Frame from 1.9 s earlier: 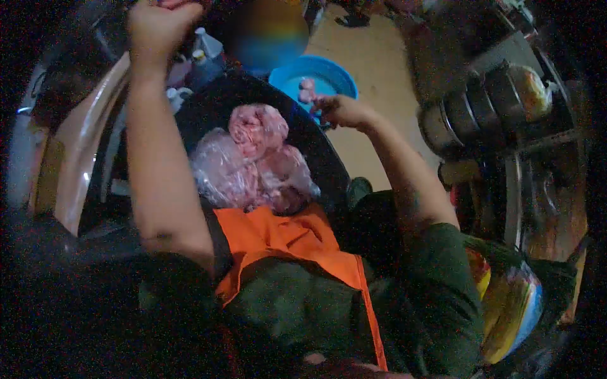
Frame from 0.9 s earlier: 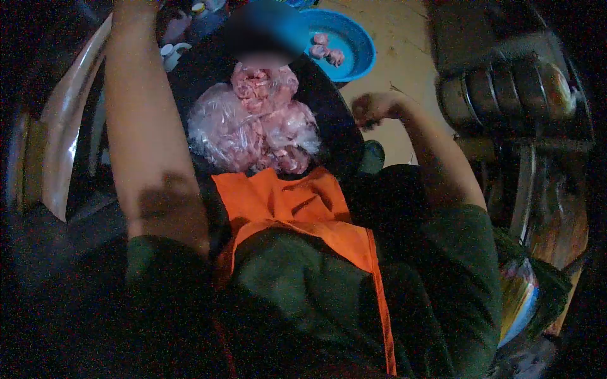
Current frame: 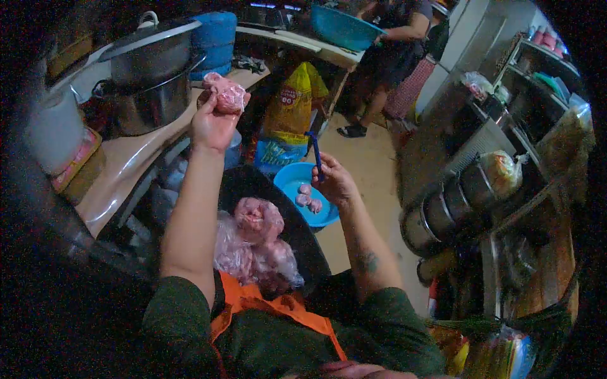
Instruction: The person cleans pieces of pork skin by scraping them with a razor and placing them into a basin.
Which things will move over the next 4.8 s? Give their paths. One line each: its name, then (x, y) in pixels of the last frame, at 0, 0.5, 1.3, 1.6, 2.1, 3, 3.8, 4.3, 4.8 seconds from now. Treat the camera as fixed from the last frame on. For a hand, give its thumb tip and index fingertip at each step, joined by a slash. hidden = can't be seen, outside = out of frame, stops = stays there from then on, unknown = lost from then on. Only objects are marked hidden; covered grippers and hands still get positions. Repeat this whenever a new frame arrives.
pink piece of pork skin: (227, 94) (221, 111) (262, 125) (268, 137) (279, 145) (271, 140) (267, 139) (269, 142) (258, 139)
blue disposable razor: (316, 154) (302, 154) (296, 145) (309, 142) (293, 152) (294, 151) (306, 141) (284, 142) (302, 147)
left hand: (211, 93)/(214, 82) (210, 103)/(211, 100) (252, 104)/(257, 118) (262, 106)/(265, 122) (273, 115)/(273, 125) (259, 106)/(266, 125) (257, 105)/(253, 124) (253, 108)/(262, 129) (234, 110)/(256, 121)
right hand: (324, 164)/(318, 154) (312, 165)/(307, 155) (311, 160)/(307, 152) (321, 157)/(318, 148) (319, 173)/(310, 152) (315, 165)/(307, 152) (321, 166)/(312, 148) (311, 162)/(303, 146) (320, 163)/(313, 150)

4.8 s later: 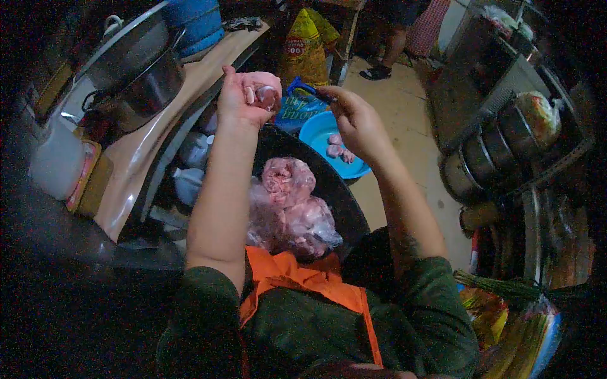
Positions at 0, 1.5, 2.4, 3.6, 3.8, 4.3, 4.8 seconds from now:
pink piece of pork skin: (260, 91) (231, 79) (281, 72) (292, 78) (303, 82) (305, 83) (298, 84)
blue disposable razor: (311, 90) (352, 202) (355, 48) (346, 71) (337, 72) (351, 70) (323, 79)
left hand: (225, 67)/(252, 72) (205, 83)/(210, 91) (287, 78)/(288, 61) (296, 85)/(295, 63) (304, 90)/(305, 65) (305, 91)/(303, 70) (297, 93)/(298, 72)
right hand: (336, 105)/(325, 92) (366, 207)/(362, 205) (370, 58)/(366, 56) (359, 75)/(366, 76) (354, 79)/(358, 77) (362, 77)/(371, 78) (344, 79)/(353, 78)

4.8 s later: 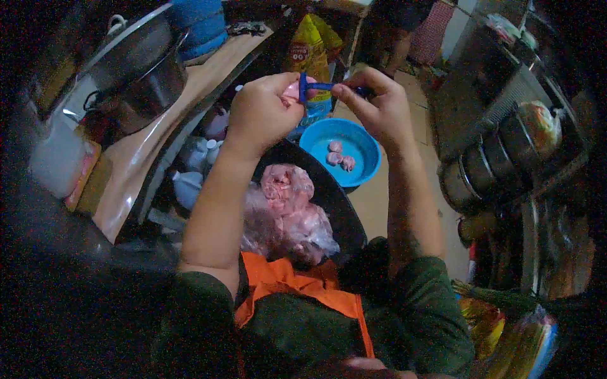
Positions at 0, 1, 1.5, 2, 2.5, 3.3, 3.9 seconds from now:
pink piece of pork skin: (296, 91) (296, 107) (296, 105) (297, 105) (293, 99) (283, 96) (287, 104)
blue disposable razor: (321, 87) (323, 104) (341, 92) (326, 95) (342, 90) (340, 85) (322, 86)
left hand: (294, 100)/(296, 79) (295, 111)/(287, 102) (295, 113)/(284, 102) (294, 109)/(285, 100) (297, 110)/(281, 99) (284, 101)/(269, 89) (280, 108)/(272, 94)
right hand: (342, 87)/(351, 86) (339, 106)/(348, 105) (355, 97)/(366, 99) (345, 97)/(355, 100) (355, 95)/(364, 95) (348, 83)/(344, 98) (335, 88)/(339, 93)

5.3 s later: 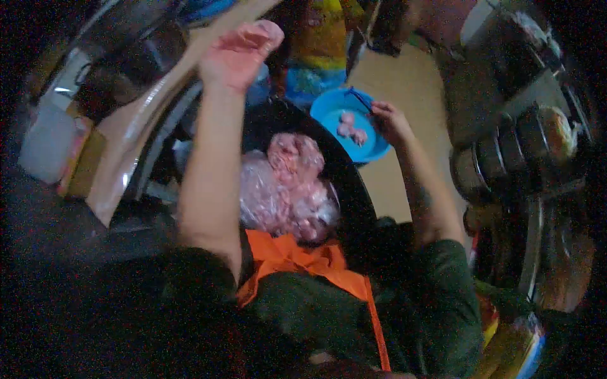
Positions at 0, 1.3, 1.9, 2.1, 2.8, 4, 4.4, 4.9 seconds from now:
pink piece of pork skin: (254, 41) (286, 19) (302, 32) (309, 38) (328, 61) (331, 70) (334, 69) (322, 69)
blue disposable razor: (363, 101) (368, 77) (389, 31) (394, 33) (351, 61) (343, 69) (342, 74) (372, 62)
left hand: (231, 32)/(238, 30) (256, 23)/(260, 16) (278, 23)/(291, 22) (280, 24)/(293, 26) (307, 24)/(340, 43) (307, 34)/(323, 54) (303, 34)/(326, 57) (291, 32)/(308, 51)
right hand: (373, 107)/(370, 103) (383, 90)/(379, 81) (402, 49)/(395, 37) (406, 49)/(397, 39) (369, 66)/(378, 65) (365, 74)/(376, 72) (365, 77)/(377, 73) (388, 69)/(400, 69)

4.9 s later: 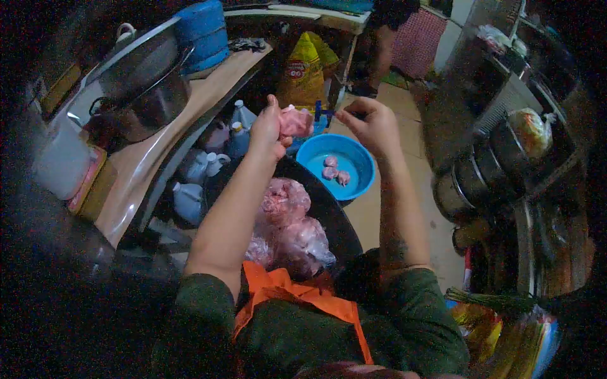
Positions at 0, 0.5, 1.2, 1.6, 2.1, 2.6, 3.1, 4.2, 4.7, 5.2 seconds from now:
pink piece of pork skin: (295, 121) (299, 119) (304, 119) (301, 119) (289, 114) (275, 86) (250, 84) (302, 113) (277, 100) (231, 104)
blue disposable razor: (330, 112) (336, 108) (307, 121) (313, 120) (332, 112) (358, 109) (352, 108) (337, 104) (344, 140) (344, 140)
left hand: (270, 94)/(284, 108) (286, 100)/(282, 107) (282, 93)/(301, 104) (275, 95)/(294, 106) (261, 94)/(272, 109) (259, 91)/(262, 90) (240, 82)/(253, 78) (297, 107)/(309, 100) (263, 86)/(271, 99) (220, 57)/(247, 64)
right hand: (342, 115)/(352, 113) (346, 112)/(355, 112) (324, 122)/(332, 118) (326, 124)/(336, 118) (341, 116)/(350, 112) (363, 102)/(359, 115) (355, 105)/(359, 123) (351, 106)/(358, 113) (351, 142)/(348, 139) (359, 223)/(356, 225)

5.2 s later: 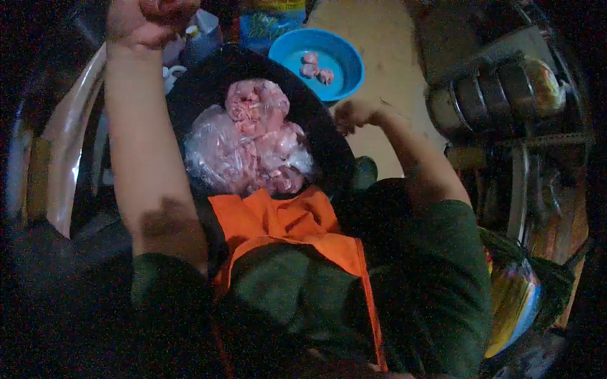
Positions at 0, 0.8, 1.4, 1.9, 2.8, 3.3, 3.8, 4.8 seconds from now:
pink piece of pork skin: (169, 6) (209, 17) (215, 17) (223, 13) (230, 13) (231, 13) (219, 11) (240, 3)
blue disposable razor: (338, 37) (337, 37) (289, 37) (258, 17) (248, 28) (253, 25) (285, 33) (363, 145)
left hand: outside outside (210, 3)/(200, 1) outside outside outside outside/(186, 1) outside
right hand: (353, 134)/(349, 136) (342, 55)/(331, 46) (305, 57)/(295, 38) (291, 42)/(275, 17) (295, 49)/(270, 30) (291, 48)/(272, 30) (307, 42)/(294, 33) (367, 143)/(364, 141)

